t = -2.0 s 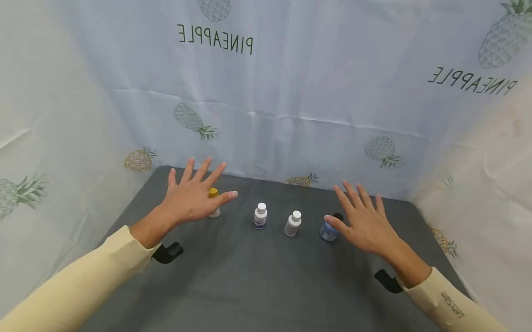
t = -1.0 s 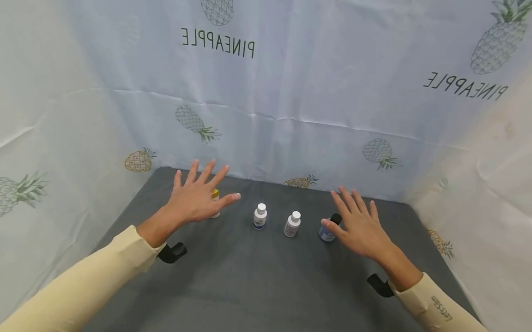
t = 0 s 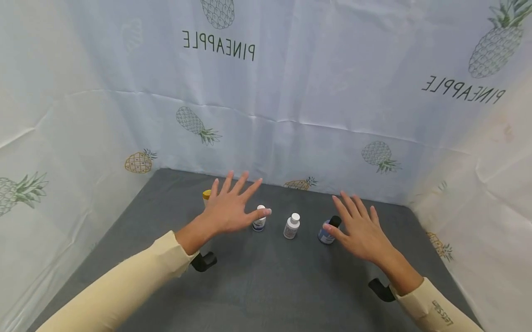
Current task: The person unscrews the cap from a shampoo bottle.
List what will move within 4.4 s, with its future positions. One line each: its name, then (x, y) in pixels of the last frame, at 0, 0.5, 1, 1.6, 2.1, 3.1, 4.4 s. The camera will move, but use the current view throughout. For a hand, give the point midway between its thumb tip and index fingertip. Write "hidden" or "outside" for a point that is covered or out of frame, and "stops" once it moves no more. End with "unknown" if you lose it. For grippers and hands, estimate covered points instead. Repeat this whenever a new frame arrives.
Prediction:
right hand: (331, 213) (335, 216) (339, 220) (342, 223) (343, 224) (339, 227) (331, 232)

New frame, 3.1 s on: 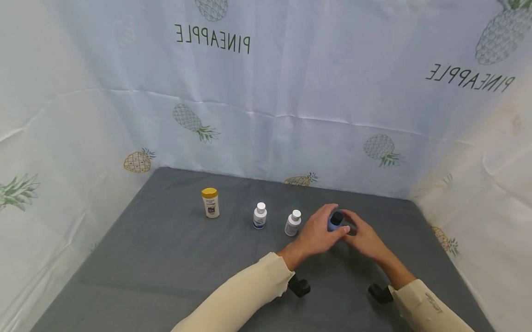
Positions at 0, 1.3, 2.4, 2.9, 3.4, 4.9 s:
blue shampoo bottle with black cap: (334, 223) (335, 222) (345, 222) (349, 223) (336, 229) (299, 230)
left hand: (345, 218) (343, 216) (352, 213) (355, 214) (340, 221) (298, 226)
right hand: (341, 224) (333, 229) (341, 229) (345, 227) (335, 235) (295, 232)

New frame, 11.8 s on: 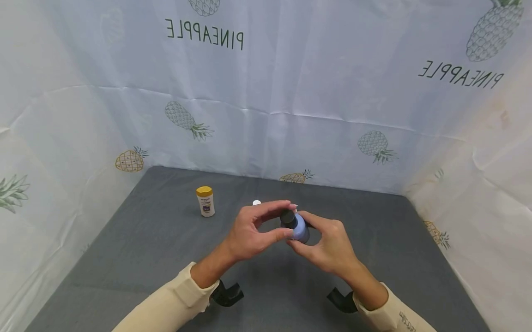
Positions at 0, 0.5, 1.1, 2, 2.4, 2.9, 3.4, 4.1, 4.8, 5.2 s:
left hand: (291, 221) (289, 226) (287, 230) (289, 234) (292, 236) (292, 234) (293, 231) (292, 234) (293, 234) (291, 229)

